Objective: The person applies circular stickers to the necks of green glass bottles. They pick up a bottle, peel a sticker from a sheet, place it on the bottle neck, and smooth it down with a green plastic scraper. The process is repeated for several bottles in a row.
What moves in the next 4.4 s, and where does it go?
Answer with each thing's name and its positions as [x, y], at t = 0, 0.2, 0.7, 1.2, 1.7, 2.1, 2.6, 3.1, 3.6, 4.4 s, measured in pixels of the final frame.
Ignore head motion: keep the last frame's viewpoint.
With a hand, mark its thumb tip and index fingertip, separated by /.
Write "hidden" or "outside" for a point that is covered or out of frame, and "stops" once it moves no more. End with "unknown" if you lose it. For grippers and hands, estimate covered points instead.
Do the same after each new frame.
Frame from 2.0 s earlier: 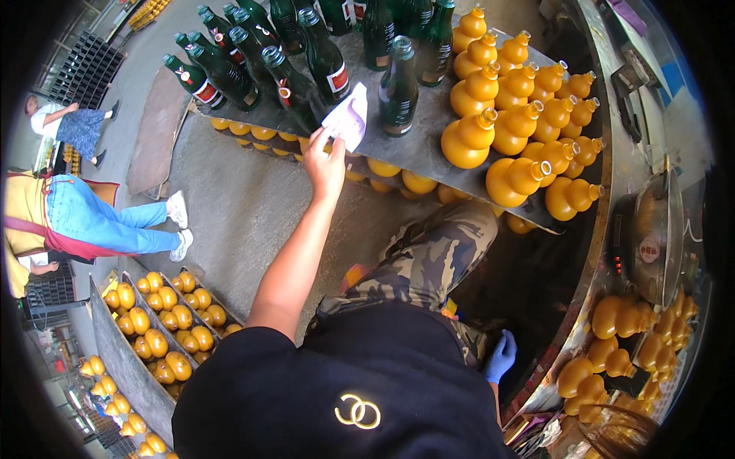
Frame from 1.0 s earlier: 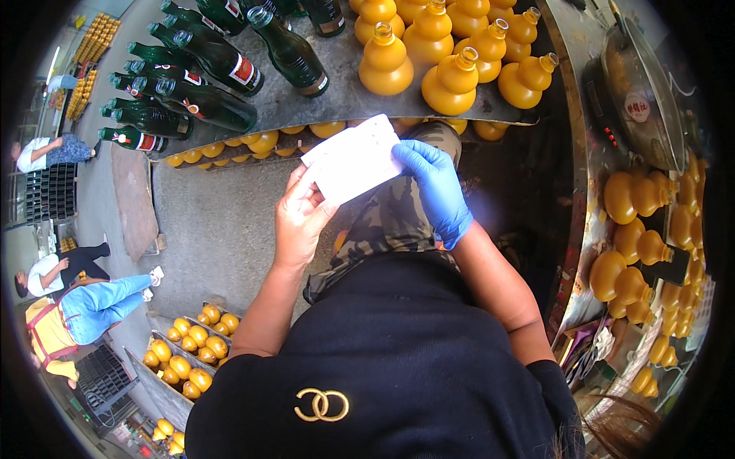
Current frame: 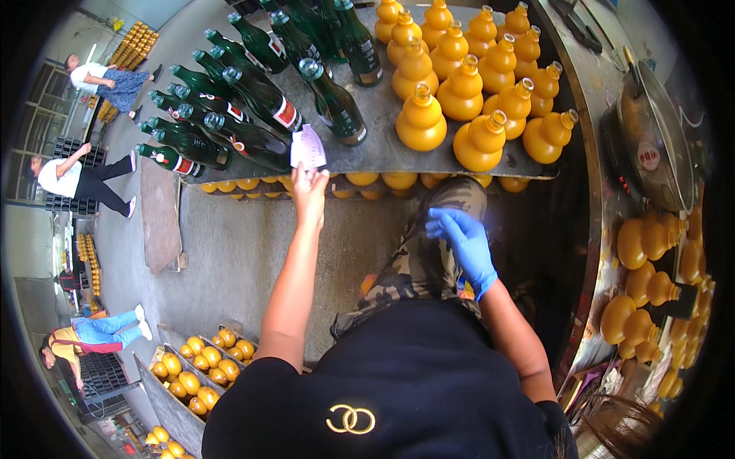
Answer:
small white paper note: [307, 149] [323, 145] [325, 141] hidden hidden hidden hidden hidden hidden hidden
white plastic bag: hidden hidden hidden hidden hidden [496, 436] [496, 436] [495, 436] [504, 426] [503, 416]
left hand: [325, 173]/[301, 161] [339, 168]/[311, 152] [427, 248]/[423, 213] [516, 343]/[530, 351] [506, 441]/[503, 432] outside outside outside outside outside
right hand: [444, 218]/[433, 214] [468, 229]/[458, 225] [473, 260]/[465, 255] [511, 394]/[515, 383] [492, 412]/[496, 410] [493, 407]/[496, 405] [530, 412]/[529, 419] [514, 398]/[515, 395] [491, 395]/[498, 394] [507, 375]/[501, 376]

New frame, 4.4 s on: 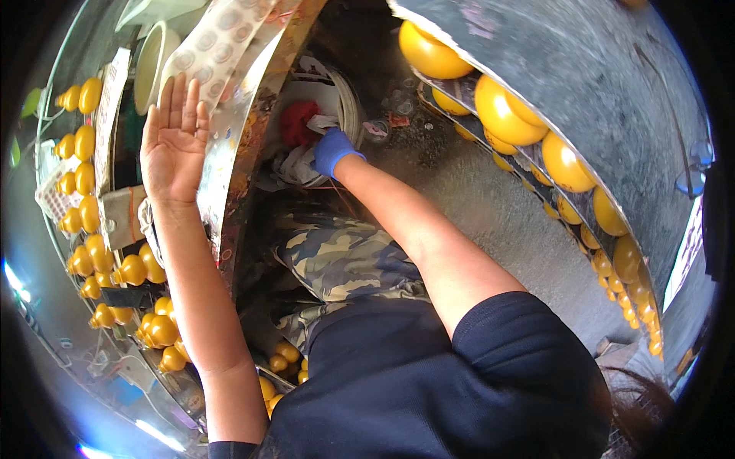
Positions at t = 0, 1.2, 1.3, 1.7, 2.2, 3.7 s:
white decal sheet with round emblems and barcodes: [224, 57] [251, 36] [245, 28] [247, 24] [251, 35] [267, 41]
white plastic bag: [304, 155] hidden hidden [289, 147] stops
large sheet of gold barcode labels: hidden hidden hidden hidden [291, 178] [277, 196]
left hand: [153, 106]/[173, 80] [217, 89]/[197, 70] [220, 90]/[201, 67] [217, 90]/[200, 69] [209, 80]/[208, 61] [273, 248]/[279, 231]
right hand: [315, 165]/[326, 154] [280, 89]/[282, 70] [276, 85]/[278, 68] [280, 79]/[279, 67] [348, 150]/[334, 150] [307, 180]/[287, 179]

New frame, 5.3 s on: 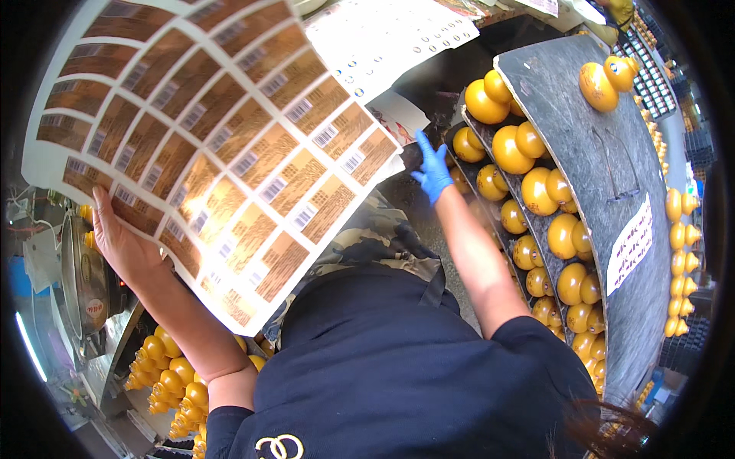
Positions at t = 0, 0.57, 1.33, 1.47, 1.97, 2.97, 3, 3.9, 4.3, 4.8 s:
large sheet of gold barcode labels: [212, 149] [159, 94] [185, 83] [179, 76] [322, 166] outside outside outside outside outside
strip of red ribbon decals: [396, 117] [415, 108] [463, 86] [523, 98] [213, 189] outside outside outside outside outside
left hand: [99, 189]/[107, 176] [59, 203]/[68, 181] [68, 183]/[73, 166] [82, 165]/[94, 144] [197, 127]/[191, 99] [93, 27]/[109, 28] [95, 25]/[106, 26] [140, 186]/[150, 176] [162, 181]/[167, 171] [196, 228]/[190, 205]
right hand: [417, 132]/[444, 140] [355, 120]/[363, 103] [476, 122]/[482, 110] [555, 101]/[560, 80] [204, 42]/[210, 13] outside outside outside outside [229, 6]/[211, 8]

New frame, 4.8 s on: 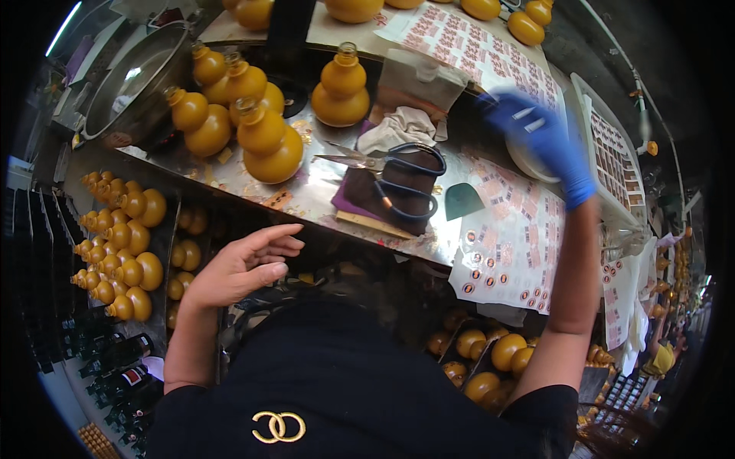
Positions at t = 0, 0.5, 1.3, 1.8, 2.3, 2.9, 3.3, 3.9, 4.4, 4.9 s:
green glass bottle with red label: [121, 352] [121, 352] [121, 352] [121, 345] [115, 357] [134, 301] [176, 251] [220, 236] [320, 215] [413, 120]
dark-handled scissors: [390, 178] [399, 164] [116, 136] [128, 110] [93, 160] [93, 160] [93, 160] hidden hidden hidden
left hand: [287, 267]/[298, 226] [252, 294]/[261, 256] [157, 339]/[152, 323] [104, 350]/[96, 350] [84, 387]/[79, 370] [65, 303]/[68, 280] [86, 242]/[94, 212] [121, 217]/[150, 176] [278, 129]/[340, 99] [406, 218]/[404, 126]
right hand: [517, 125]/[508, 97] [427, 194]/[427, 152] [118, 146]/[124, 133] [122, 126]/[122, 109] [136, 314]/[131, 297] [172, 322]/[170, 325] [236, 268]/[205, 304] [259, 302]/[286, 262] [316, 314]/[351, 235] [384, 179]/[428, 158]

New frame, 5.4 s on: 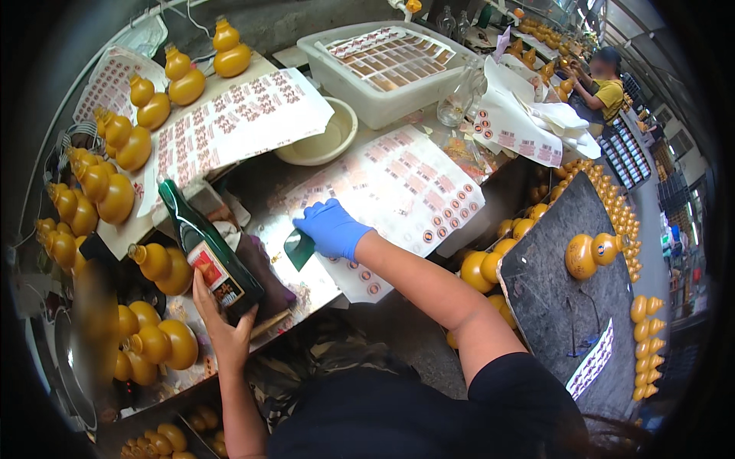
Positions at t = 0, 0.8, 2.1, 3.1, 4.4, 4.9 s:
green glass bottle with red label: [211, 255] [211, 259] [200, 279] [209, 268] [209, 251] [209, 251]
strip of red ribbon decals: [367, 42] [367, 42] [367, 42] [367, 42] [371, 229] [370, 244]
green plastic scraper: [300, 248] [395, 69] [386, 94] [392, 92] [419, 310] [410, 284]
left hand: [252, 310]/[198, 270] [256, 312]/[198, 280] [252, 337]/[194, 313] [255, 327]/[207, 304] [364, 277]/[364, 269] [368, 283]/[370, 282]
right hand: [318, 245]/[298, 228] [379, 54]/[374, 67] [380, 104]/[385, 97] [371, 85]/[373, 84] [400, 268]/[401, 277] [390, 252]/[385, 262]

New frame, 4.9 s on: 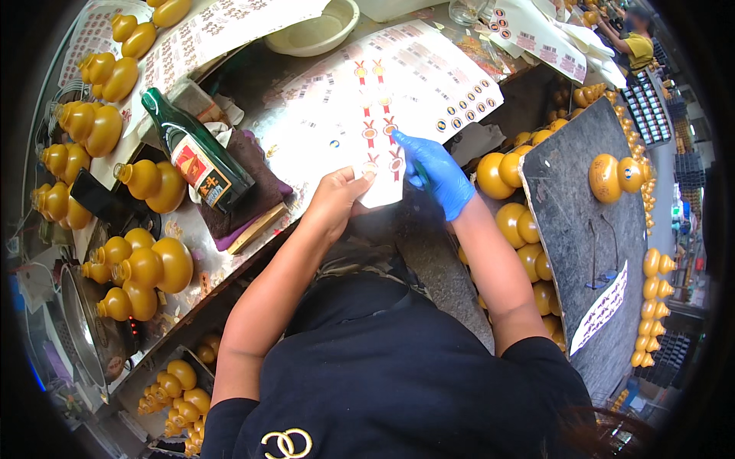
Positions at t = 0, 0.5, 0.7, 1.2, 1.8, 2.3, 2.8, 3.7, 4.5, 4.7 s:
strip of red ribbon decals: [377, 132] [385, 153] [380, 139] outside outside outside outside outside hidden hidden
red ribbon medal sticker: [371, 166] [363, 182] [352, 177] [327, 191] [256, 173] [236, 222] [269, 92] [320, 270] [316, 285] [206, 375]
green plastic scraper: [421, 174] [417, 156] [412, 154] outside outside [312, 227] [335, 116] [409, 292] [553, 340] [414, 441]
eyeglasses: [604, 262] [604, 262] [604, 262] [604, 262] [604, 262] [604, 262] [604, 262] [604, 262] [527, 257] [310, 392]
left hand: [375, 173]/[377, 174] [365, 178]/[366, 179] [352, 177]/[356, 170] [322, 188]/[336, 178] [250, 179]/[246, 142] [234, 231]/[203, 185] [109, 253]/[101, 239] [309, 272]/[305, 268] [285, 286]/[288, 277] [200, 384]/[211, 377]
right hand: [399, 138]/[394, 150] [393, 126]/[385, 127] [389, 102]/[387, 94] outside outside [235, 207]/[242, 208] [276, 81]/[281, 82] [367, 238]/[370, 221] [571, 266]/[572, 251] [388, 381]/[376, 362]

